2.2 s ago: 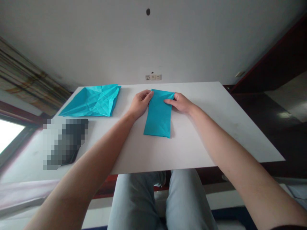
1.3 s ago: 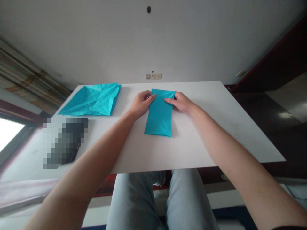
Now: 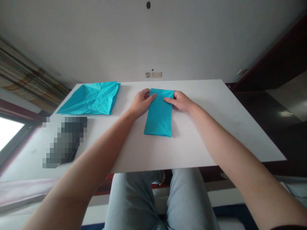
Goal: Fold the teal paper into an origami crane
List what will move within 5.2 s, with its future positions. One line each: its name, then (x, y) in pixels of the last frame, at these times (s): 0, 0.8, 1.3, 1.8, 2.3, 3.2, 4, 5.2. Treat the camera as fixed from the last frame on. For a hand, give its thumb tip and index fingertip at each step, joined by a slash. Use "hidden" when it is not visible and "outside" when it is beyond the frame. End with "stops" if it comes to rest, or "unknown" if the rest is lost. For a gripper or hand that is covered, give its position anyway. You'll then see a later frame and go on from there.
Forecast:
folded teal origami paper: (160, 112) (160, 114) (160, 113) (158, 115) (160, 107) (159, 104) (162, 102) (160, 105)
left hand: (158, 95)/(151, 99) (160, 96)/(153, 102) (161, 96)/(155, 101) (159, 96)/(155, 102) (160, 98)/(155, 102) (155, 95)/(154, 88) (160, 96)/(156, 94) (160, 94)/(157, 94)
right hand: (161, 100)/(163, 101) (162, 97)/(166, 97) (163, 94)/(169, 95) (164, 96)/(168, 96) (168, 89)/(173, 91) (167, 92)/(167, 86) (170, 89)/(172, 83) (169, 86)/(169, 93)

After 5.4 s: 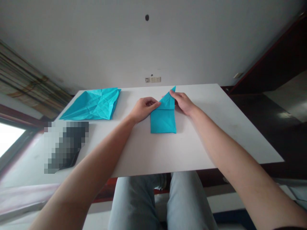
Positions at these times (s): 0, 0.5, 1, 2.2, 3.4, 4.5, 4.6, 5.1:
folded teal origami paper: (164, 114) (164, 111) (152, 88) (161, 110) (167, 115) (160, 110) (160, 111) (159, 108)
left hand: (163, 103)/(159, 107) (159, 100)/(154, 104) (145, 88)/(145, 88) (156, 110)/(153, 101) (162, 116)/(165, 106) (161, 112)/(160, 106) (165, 118)/(162, 105) (159, 111)/(161, 103)
right hand: (167, 91)/(168, 101) (161, 102)/(161, 103) (163, 96)/(165, 93) (159, 112)/(160, 95) (162, 105)/(159, 100) (162, 106)/(163, 99) stops

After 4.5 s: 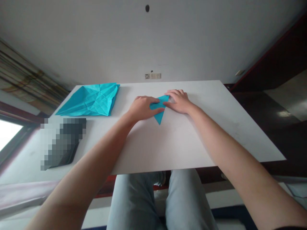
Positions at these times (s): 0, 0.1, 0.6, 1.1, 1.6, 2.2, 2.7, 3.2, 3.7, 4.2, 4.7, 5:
folded teal origami paper: (160, 107) (160, 108) (159, 105) (158, 105) (158, 105) (156, 105) (156, 107) (160, 107) (163, 107) (163, 105) (164, 105) (169, 94)
left hand: (161, 109)/(161, 103) (165, 115)/(162, 102) (159, 108)/(161, 100) (158, 104)/(162, 99) (156, 103)/(161, 99) (152, 97)/(155, 98) (149, 101)/(158, 101) (152, 103)/(159, 99) (157, 105)/(158, 100) (157, 105)/(157, 101) (159, 103)/(160, 98) (157, 99)/(160, 92)
right hand: (163, 103)/(163, 96) (162, 104)/(163, 96) (163, 102)/(164, 96) (162, 99)/(164, 96) (162, 106)/(163, 98) (165, 101)/(164, 98) (166, 101)/(164, 98) (166, 99)/(168, 87) (165, 100)/(166, 91) (163, 102)/(162, 101) (162, 102)/(162, 101) (164, 90)/(164, 88)

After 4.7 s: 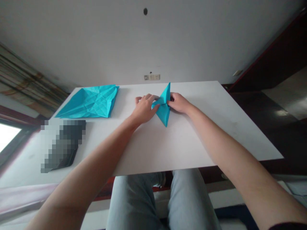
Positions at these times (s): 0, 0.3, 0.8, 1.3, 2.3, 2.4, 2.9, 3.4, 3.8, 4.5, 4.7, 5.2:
folded teal origami paper: (164, 105) (168, 94) (167, 90) (164, 86) (170, 98) (170, 96) (160, 94) (160, 99) (155, 101) (153, 99) (153, 98) (157, 95)
left hand: (158, 104)/(159, 99) (156, 100)/(159, 93) (153, 94)/(154, 96) (154, 95)/(153, 96) (160, 101)/(162, 98) (159, 100)/(162, 96) (168, 101)/(163, 97) (154, 100)/(157, 96) (150, 99)/(148, 88) (146, 95)/(147, 93) (145, 93)/(147, 93) (149, 96)/(153, 85)
right hand: (161, 102)/(161, 101) (163, 91)/(163, 89) (161, 100)/(161, 95) (161, 96)/(164, 93) (161, 102)/(164, 100) (160, 99)/(163, 98) (159, 97)/(159, 96) (162, 97)/(160, 95) (158, 103)/(155, 94) (156, 102)/(157, 94) (159, 100)/(157, 94) (165, 101)/(163, 95)

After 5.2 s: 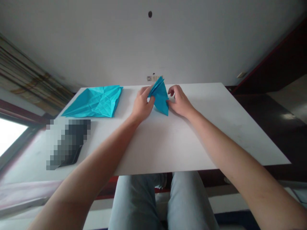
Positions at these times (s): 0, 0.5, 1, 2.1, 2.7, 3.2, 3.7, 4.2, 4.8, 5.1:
folded teal origami paper: (160, 96) (163, 97) (164, 98) (164, 101) (164, 103) (168, 101) (171, 98) (170, 97) (163, 92) (161, 95)
left hand: (152, 97)/(156, 86) (157, 97)/(161, 88) (154, 93)/(156, 90) (152, 104)/(157, 96) (153, 105)/(158, 96) (158, 107)/(160, 100) (161, 96)/(160, 103) (165, 97)/(161, 97) (157, 86)/(148, 96) (155, 84)/(146, 93)
right hand: (168, 102)/(166, 96) (163, 105)/(155, 106) (163, 108)/(157, 107) (163, 109)/(153, 106) (166, 106)/(162, 104) (171, 104)/(169, 101) (163, 97)/(172, 101) (163, 100)/(165, 100) (168, 88)/(169, 91) (177, 77)/(170, 86)

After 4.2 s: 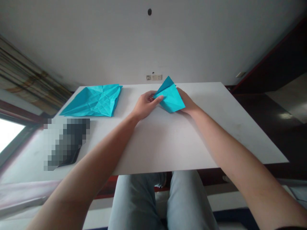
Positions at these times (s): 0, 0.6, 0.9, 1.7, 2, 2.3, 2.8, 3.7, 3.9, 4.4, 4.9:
folded teal origami paper: (170, 96) (163, 91) (161, 94) (160, 106) (162, 103) (163, 104) (163, 111) stops
left hand: (165, 96)/(161, 96) (157, 85)/(148, 95) (155, 83)/(145, 92) (160, 92)/(155, 97) (156, 92)/(154, 95) (157, 95)/(155, 95) (161, 106)/(162, 103) (168, 121)/(165, 100) (168, 123)/(164, 100) (167, 118)/(165, 100) (165, 114)/(164, 101)
right hand: (163, 99)/(165, 99) (169, 87)/(169, 90) (177, 76)/(170, 85) (161, 96)/(162, 93) (164, 94)/(165, 92) (164, 97)/(164, 94) (163, 104)/(162, 104) stops

